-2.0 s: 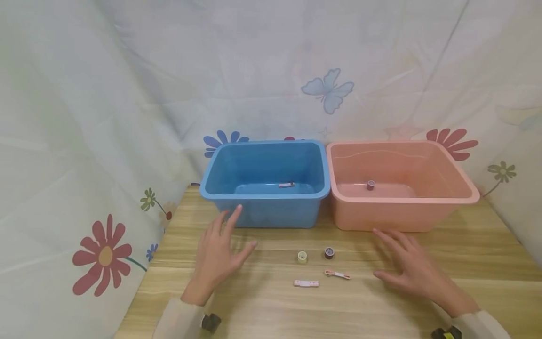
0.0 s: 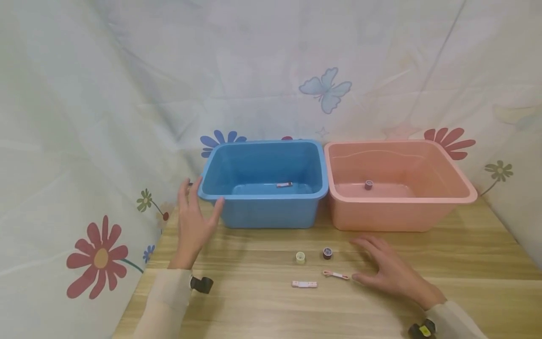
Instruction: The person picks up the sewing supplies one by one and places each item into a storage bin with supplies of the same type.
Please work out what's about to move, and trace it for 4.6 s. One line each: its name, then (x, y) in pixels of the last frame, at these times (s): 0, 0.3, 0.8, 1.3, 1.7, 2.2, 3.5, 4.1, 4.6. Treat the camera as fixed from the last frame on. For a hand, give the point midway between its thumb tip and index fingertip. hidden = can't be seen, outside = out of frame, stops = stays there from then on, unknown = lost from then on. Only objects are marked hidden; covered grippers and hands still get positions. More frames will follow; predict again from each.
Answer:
peach embroidery floss skein with white label: (336, 275) (336, 275) (336, 275) (336, 275) (336, 273) (336, 270) (337, 265) (338, 259) (338, 254)
right hand: (344, 256) (342, 257) (338, 262) (334, 266) (335, 269) (334, 267) (337, 264) (338, 258) (337, 252)

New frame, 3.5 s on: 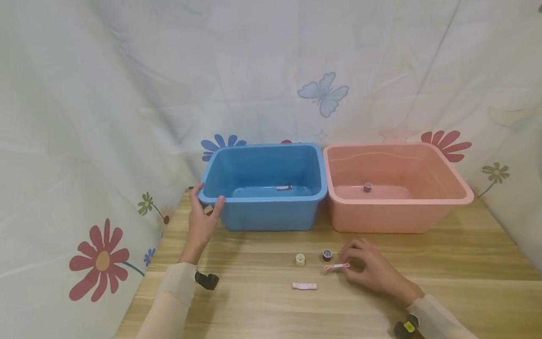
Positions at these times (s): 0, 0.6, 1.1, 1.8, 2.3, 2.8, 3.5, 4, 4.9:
peach embroidery floss skein with white label: (337, 266) (337, 260) (338, 255) (339, 251) (339, 247) (337, 243) (335, 236) (333, 225) (328, 201)
right hand: (336, 265) (337, 260) (337, 254) (338, 249) (339, 245) (337, 242) (336, 235) (333, 222) (330, 200)

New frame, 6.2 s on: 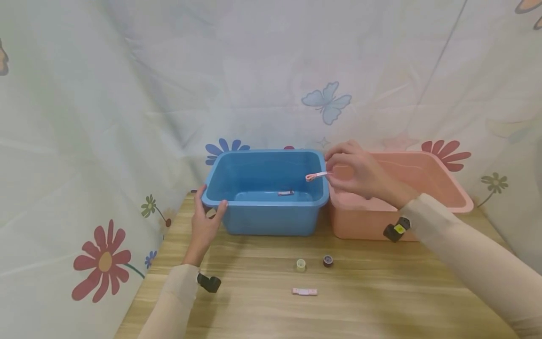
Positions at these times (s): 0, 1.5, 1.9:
peach embroidery floss skein with white label: (319, 175) (298, 157) (294, 155)
right hand: (320, 176) (301, 158) (295, 156)

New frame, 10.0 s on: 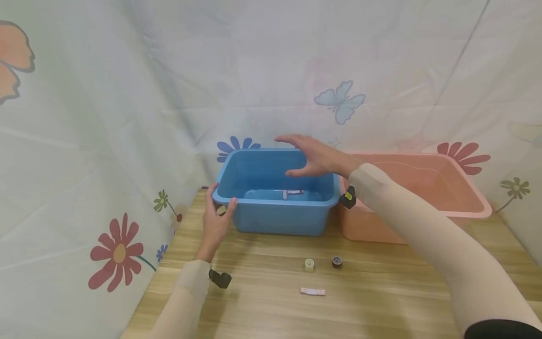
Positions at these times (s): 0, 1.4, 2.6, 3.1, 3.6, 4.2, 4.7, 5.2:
right hand: (275, 157) (284, 174) (296, 202) (301, 216) (305, 224) (309, 231) (311, 234) (314, 239)

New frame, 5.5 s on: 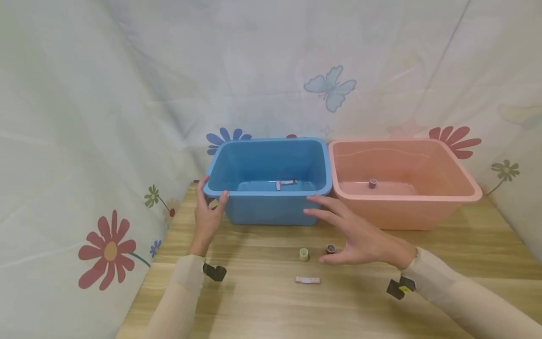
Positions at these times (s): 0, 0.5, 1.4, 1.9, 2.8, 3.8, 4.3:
right hand: (306, 234) (305, 242) (307, 259) (308, 265) (305, 270) (308, 274) (309, 275)

